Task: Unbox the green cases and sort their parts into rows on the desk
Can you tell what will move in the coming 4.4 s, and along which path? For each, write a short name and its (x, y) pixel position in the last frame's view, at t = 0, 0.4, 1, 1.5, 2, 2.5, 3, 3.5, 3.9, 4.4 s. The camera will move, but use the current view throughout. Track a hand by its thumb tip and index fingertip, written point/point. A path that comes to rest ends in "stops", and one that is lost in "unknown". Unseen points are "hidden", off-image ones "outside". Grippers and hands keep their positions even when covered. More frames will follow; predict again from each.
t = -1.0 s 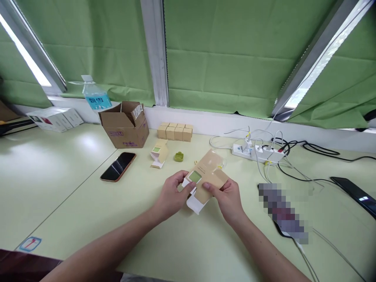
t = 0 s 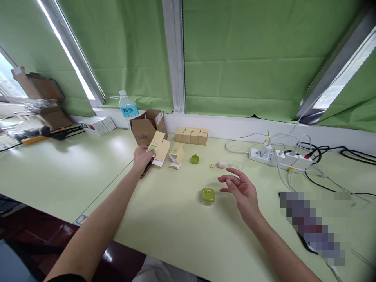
tan carton with green label: (158, 149) (166, 151) (171, 147) (171, 150) stops
green case lid: (208, 194) (208, 194) (208, 194) (210, 194) (213, 186) (204, 176) (205, 178) (206, 178) (203, 180) (207, 186)
clear plastic case base: (208, 202) (208, 202) (208, 202) (209, 202) (213, 194) (216, 187) (236, 173) (241, 170) stops
white egg-shaped insert: hidden hidden hidden hidden hidden (206, 180) (208, 182) (208, 182) (206, 184) (209, 190)
small yellow ring clip: (207, 191) (207, 191) (207, 191) (208, 187) (209, 183) hidden hidden hidden hidden hidden
left hand: (155, 152)/(152, 150) (163, 150)/(160, 150) (171, 153)/(170, 146) (213, 190)/(218, 186) (210, 184)/(216, 181) (203, 170)/(203, 172) (204, 171)/(204, 173) (204, 172)/(204, 174) (204, 178)/(202, 182) (208, 179)/(208, 182)
right hand: (228, 179)/(227, 169) (226, 179)/(226, 169) (223, 181)/(223, 176) (208, 204)/(208, 190) (211, 195)/(210, 183) (216, 192)/(216, 183) (235, 179)/(236, 169) (245, 173)/(246, 166) (218, 188)/(211, 179) (215, 192)/(206, 187)

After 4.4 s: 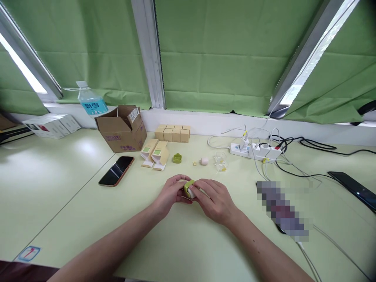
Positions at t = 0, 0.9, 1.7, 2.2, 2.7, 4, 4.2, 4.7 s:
green case lid: (189, 188) (189, 186) (191, 180) (188, 174) (188, 175) (193, 187) stops
white egg-shaped insert: (192, 191) (193, 188) (204, 176) (206, 168) (205, 169) hidden hidden hidden
left hand: (190, 180)/(191, 182) (189, 184)/(199, 184) (193, 186)/(194, 175) (190, 181)/(188, 169) (190, 183)/(189, 169) (194, 193)/(199, 179) (195, 195)/(199, 180) (193, 192)/(196, 178)
right hand: (198, 193)/(188, 189) (198, 190)/(190, 178) (205, 181)/(202, 171) (210, 169)/(206, 166) (208, 174)/(204, 172) (200, 183)/(194, 183) (201, 184)/(195, 186) (201, 183)/(196, 183)

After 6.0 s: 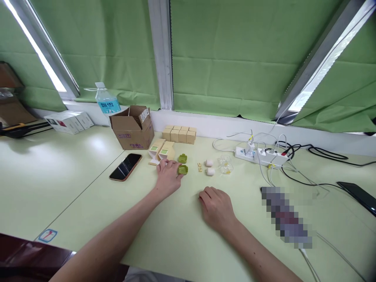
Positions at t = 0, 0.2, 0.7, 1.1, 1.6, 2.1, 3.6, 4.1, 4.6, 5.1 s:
green case lid: (183, 169) (182, 169) (180, 169) (182, 171) (182, 163) (181, 157) hidden (183, 157) stops
green case lid: (182, 158) (182, 158) (185, 158) (190, 158) (196, 159) (191, 158) stops
tan carton with green label: hidden hidden hidden hidden hidden hidden (201, 162) (203, 186) (204, 186) (204, 190)
left hand: (181, 175)/(182, 165) (183, 169)/(181, 157) (184, 158)/(185, 151) (188, 167)/(185, 159) (192, 160)/(195, 158) (181, 160)/(186, 153) (201, 160)/(193, 150) (189, 177)/(193, 171) (193, 184)/(192, 190) (195, 187)/(201, 187)
right hand: (204, 195)/(203, 200) (203, 198)/(202, 201) (199, 201)/(199, 203) (199, 201)/(199, 203) (199, 201)/(199, 203) (199, 201)/(199, 203) (208, 186)/(217, 168) (205, 191)/(206, 178) (206, 193)/(206, 178) (204, 195)/(204, 181)

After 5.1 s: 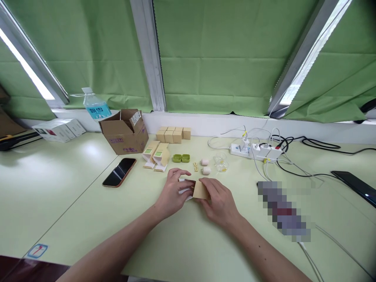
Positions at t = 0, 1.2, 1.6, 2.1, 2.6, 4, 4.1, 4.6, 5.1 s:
tan carton with green label: (200, 190) (214, 170) (206, 173) (208, 175) (202, 180) (203, 182) (202, 181) (142, 173) (143, 174)
left hand: (190, 188)/(196, 187) (191, 191)/(196, 184) (196, 188)/(196, 169) (199, 192)/(198, 171) (199, 197)/(196, 177) (197, 185)/(194, 186) (195, 183)/(190, 185) (142, 175)/(137, 177) (137, 175)/(134, 171)
right hand: (200, 195)/(199, 180) (219, 174)/(213, 168) (211, 182)/(206, 167) (207, 187)/(204, 170) (203, 189)/(204, 173) (207, 181)/(205, 176) (210, 179)/(207, 173) (211, 176)/(209, 174) (203, 186)/(203, 181)

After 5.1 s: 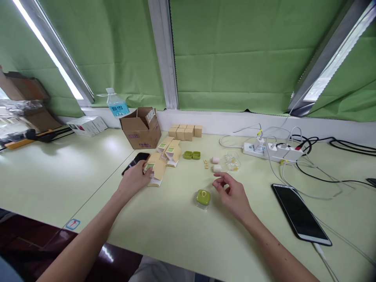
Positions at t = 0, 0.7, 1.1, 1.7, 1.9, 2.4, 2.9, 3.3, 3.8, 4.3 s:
green case lid: (203, 197) (213, 187) (214, 185) (201, 174) (201, 175) (204, 176) (201, 178) (204, 182) (207, 182) (207, 180)
clear plastic case base: (203, 205) (211, 195) (211, 194) (217, 185) (232, 178) (237, 169) stops
pale pink egg-shaped insert: hidden hidden hidden (201, 180) (201, 181) (203, 182) (202, 183) (204, 189) (208, 189) (209, 185)
small yellow ring clip: (204, 193) (206, 187) (208, 183) (197, 173) (193, 170) (195, 172) hidden hidden hidden hidden
left hand: (151, 168)/(148, 164) (213, 192)/(220, 180) (212, 183)/(215, 180) (196, 168)/(196, 170) (196, 169)/(197, 171) (198, 170)/(199, 172) (199, 175)/(198, 178) (203, 182)/(199, 187) (203, 179)/(206, 174) (206, 188)/(212, 178)
right hand: (213, 182)/(212, 177) (208, 195)/(206, 184) (207, 194)/(206, 181) (218, 190)/(217, 178) (232, 181)/(233, 170) (239, 173)/(241, 165) (223, 180)/(220, 171) (208, 190)/(200, 186) (211, 191)/(205, 185) (211, 189)/(206, 177)

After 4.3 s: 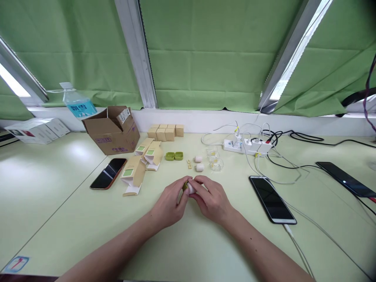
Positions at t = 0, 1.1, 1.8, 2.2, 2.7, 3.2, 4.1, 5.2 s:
green case lid: (186, 186) (186, 184) (183, 178) (185, 178) (184, 178) (188, 182) (190, 188) (181, 177)
pale pink egg-shaped insert: (191, 188) (190, 184) (205, 161) (198, 148) stops
left hand: (189, 190)/(195, 179) (188, 184)/(193, 179) (185, 183)/(184, 173) (186, 184)/(184, 173) (186, 184)/(184, 172) (189, 189)/(189, 175) (191, 195)/(196, 182) (181, 184)/(182, 173)
right hand: (194, 191)/(188, 179) (193, 188)/(188, 178) (205, 162)/(205, 156) (199, 150)/(197, 147) (204, 150)/(200, 148) (197, 184)/(189, 183) (197, 187)/(192, 186) (190, 153)/(187, 154)

